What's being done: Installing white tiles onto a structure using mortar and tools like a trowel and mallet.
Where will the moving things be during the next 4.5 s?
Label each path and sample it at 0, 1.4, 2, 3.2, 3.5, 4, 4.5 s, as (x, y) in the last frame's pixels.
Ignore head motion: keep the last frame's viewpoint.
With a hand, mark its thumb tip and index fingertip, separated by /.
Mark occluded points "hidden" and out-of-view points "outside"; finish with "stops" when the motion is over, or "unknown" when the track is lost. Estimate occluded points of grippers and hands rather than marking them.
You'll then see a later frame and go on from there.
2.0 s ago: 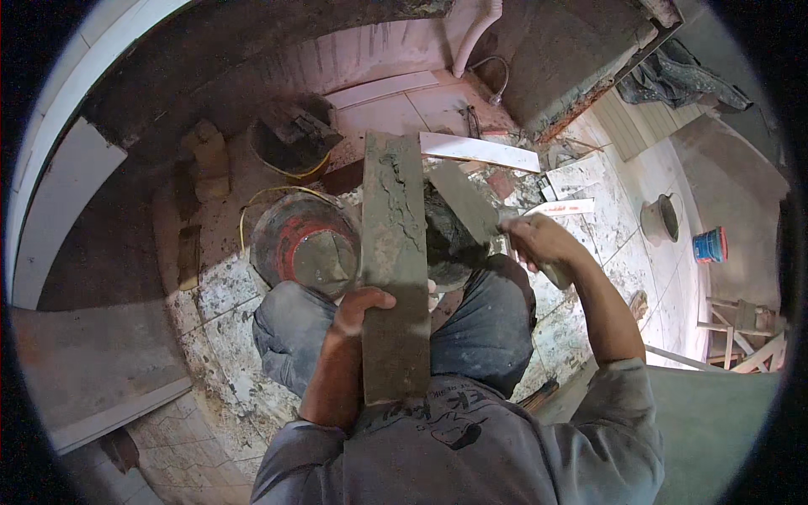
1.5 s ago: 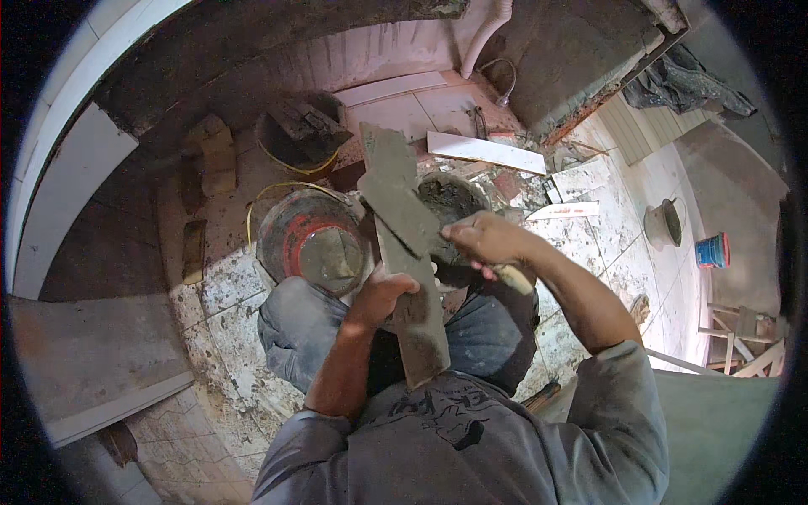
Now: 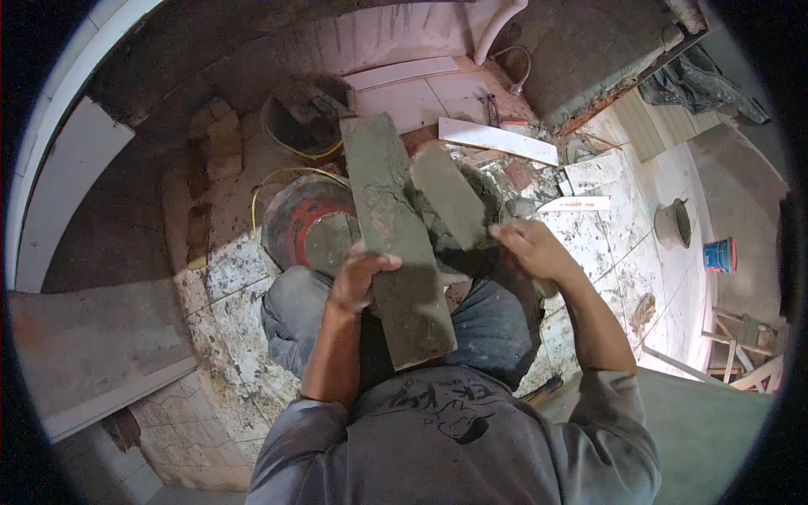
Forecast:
long mortar-coated tile: (398, 237) (324, 252) (300, 245) (317, 235) (359, 224) (392, 222) (376, 231)
wooden-handled steel trowel: (465, 215) (454, 208) (452, 233) (479, 212) (449, 228) (427, 219) (429, 271)
left hand: (393, 268)/(399, 240) (315, 269)/(316, 249) (299, 257)/(311, 218) (272, 227)/(312, 204) (309, 205)/(351, 188) (352, 199)/(402, 189) (334, 202)/(379, 197)
right hand: (493, 233)/(503, 250) (476, 203)/(482, 207) (466, 229)/(468, 228) (513, 247)/(508, 236) (504, 249)/(498, 228) (487, 229)/(488, 207) (501, 265)/(495, 251)

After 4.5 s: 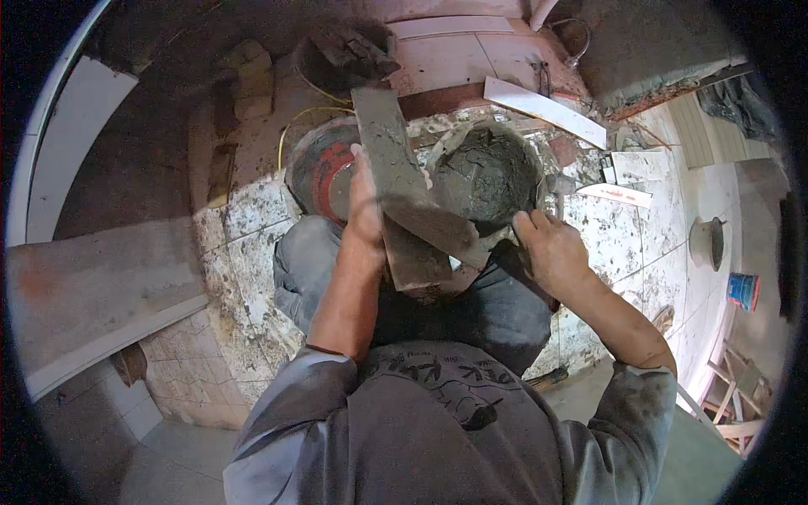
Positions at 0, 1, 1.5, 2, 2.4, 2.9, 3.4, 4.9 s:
long mortar-coated tile: (400, 186) (389, 189) (361, 183) (344, 185) (363, 186) (373, 189) (365, 188) (307, 184)
wooden-handled steel trowel: (452, 237) (483, 245) (452, 243) (454, 259) (403, 125) (421, 204) (434, 261) outside
left hand: (357, 149)/(408, 149) (346, 149)/(387, 138) (321, 158)/(362, 148) (306, 168)/(350, 160) (317, 178)/(379, 163) (325, 174)/(376, 153) (316, 170)/(378, 158) (270, 184)/(314, 159)
right hand: (530, 245)/(527, 228) (558, 275)/(562, 253) (532, 270)/(534, 244) (525, 274)/(530, 249) (475, 153)/(476, 121) (491, 212)/(489, 186) (501, 268)/(498, 239) (298, 13)/outside

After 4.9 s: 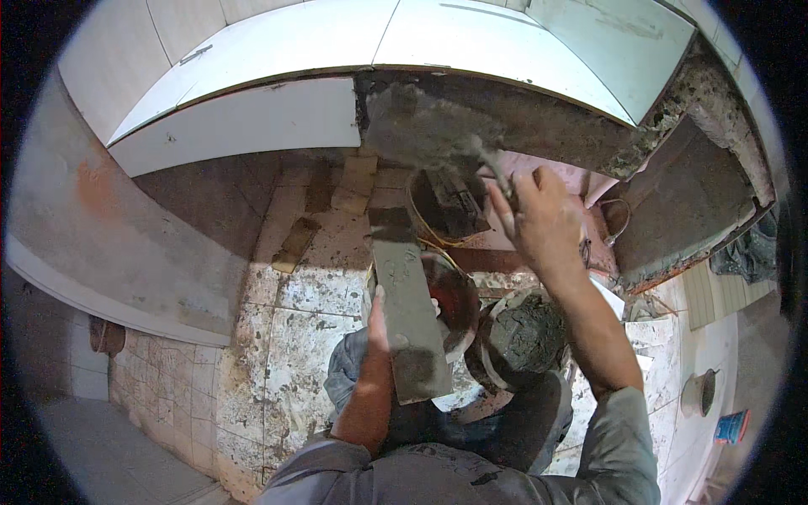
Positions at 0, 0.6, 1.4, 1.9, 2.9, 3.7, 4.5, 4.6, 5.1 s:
long mortar-coated tile: (408, 300) (411, 299) (413, 306) (418, 306) (414, 317) (416, 313) (420, 314) (418, 315) (425, 314)
wooden-handled steel trowel: (448, 134) (489, 206) (506, 139) (492, 176) (564, 317) (524, 328) (511, 344) (515, 343) (576, 348)
left hand: (377, 286)/(420, 283) (383, 284)/(425, 286) (383, 288)/(422, 285) (390, 286)/(426, 286) (386, 292)/(425, 295) (388, 291)/(423, 291) (394, 290)/(429, 293) stops
right hand: (496, 188)/(522, 189) (512, 244)/(537, 243) (545, 185)/(564, 187) (532, 216)/(553, 218) (581, 340)/(586, 331) (532, 337)/(535, 335) (533, 360)/(534, 358) (548, 367)/(549, 362) (585, 372)/(579, 380)

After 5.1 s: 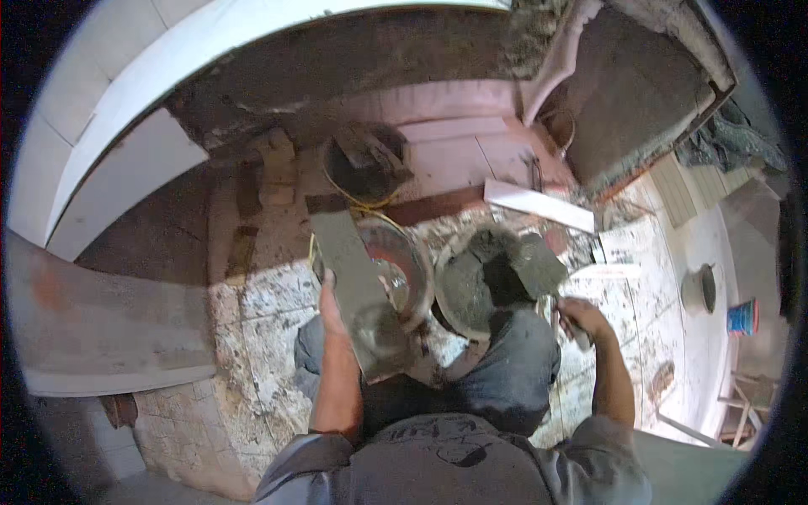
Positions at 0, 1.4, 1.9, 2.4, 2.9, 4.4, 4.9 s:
long mortar-coated tile: (360, 288) (343, 285) (348, 287) (349, 284) (349, 286) (346, 284) (353, 289)
wooden-handled steel trowel: (543, 278) (354, 138) (512, 101) (485, 167) (522, 110) (442, 102) (453, 254)
right hand: (559, 303)/(557, 311) (378, 204)/(390, 188) (482, 161)/(498, 160) (475, 218)/(490, 205) (508, 164)/(525, 156) (481, 159)/(480, 148) (476, 285)/(486, 274)

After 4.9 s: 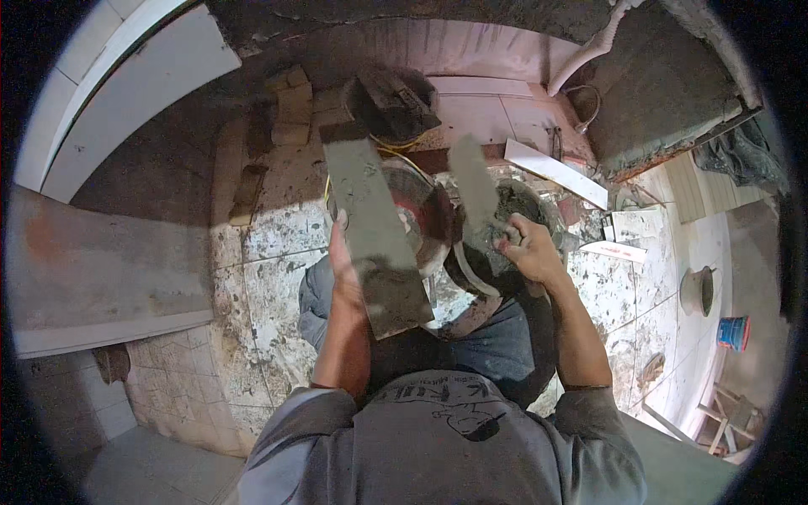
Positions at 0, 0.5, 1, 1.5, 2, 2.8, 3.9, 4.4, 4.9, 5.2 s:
long mortar-coated tile: (374, 227) (423, 233) (482, 253) (511, 264) (503, 253) (481, 228) (479, 241) (464, 203) (428, 219) (424, 213)
wooden-handled steel trowel: (480, 202) (524, 202) (607, 230) (592, 225) (574, 269) (565, 282) (584, 287) (586, 279) (565, 273) (565, 273)
left hand: (342, 215)/(383, 206) (393, 213)/(439, 216) (466, 226)/(495, 244) (504, 240)/(523, 253) (494, 219)/(513, 227) (470, 197)/(497, 206) (463, 215)/(473, 219) (446, 182)/(454, 179) (402, 190)/(412, 175) (385, 184)/(392, 167)
right hand: (501, 236)/(511, 227) (527, 245)/(539, 219) (579, 267)/(583, 263) (569, 251)/(565, 234) (549, 290)/(540, 271) (557, 307)/(546, 297) (559, 314)/(549, 301) (577, 299)/(569, 291) (529, 270)/(532, 246) (520, 286)/(529, 255)

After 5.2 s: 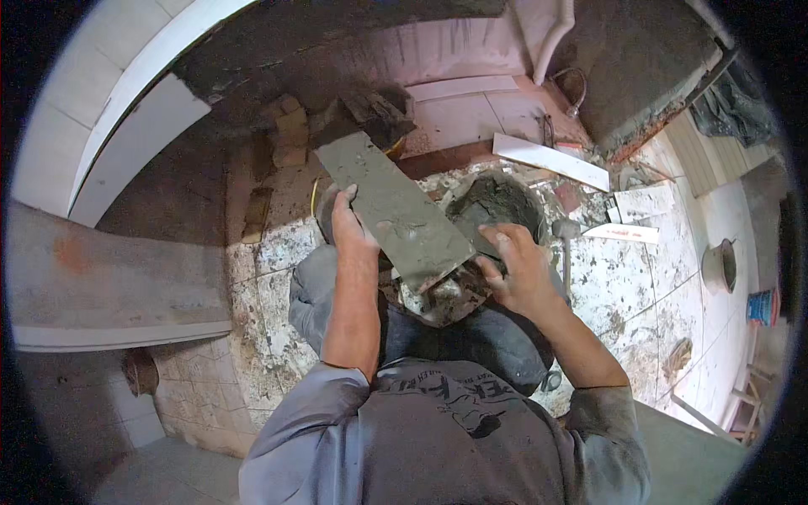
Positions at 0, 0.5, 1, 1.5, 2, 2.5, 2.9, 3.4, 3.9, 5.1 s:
long mortar-coated tile: (394, 210) (367, 205) (380, 205) (378, 224) (405, 214) (430, 199) (436, 198) (450, 192) (440, 215) (447, 208)
wooden-handled steel trowel: (490, 242) (490, 242) (490, 242) (499, 254) (514, 229) (509, 238) (506, 233) (502, 251) (526, 224) (501, 229)
left hand: (353, 187)/(361, 172) (330, 192)/(342, 174) (330, 184)/(369, 157) (344, 199)/(373, 185) (387, 194)/(402, 189) (432, 185)/(425, 184) (439, 182)/(418, 179) (437, 165)/(435, 161) (414, 182)/(439, 185) (422, 182)/(448, 176)
right hand: (482, 266)/(483, 232) (451, 266)/(453, 231) (464, 280)/(461, 263) (516, 255)/(522, 248) (546, 280)/(552, 268) (527, 297)/(537, 285) (514, 299)/(521, 283) (510, 291)/(514, 278) (532, 295)/(545, 275) (514, 292)/(528, 270)

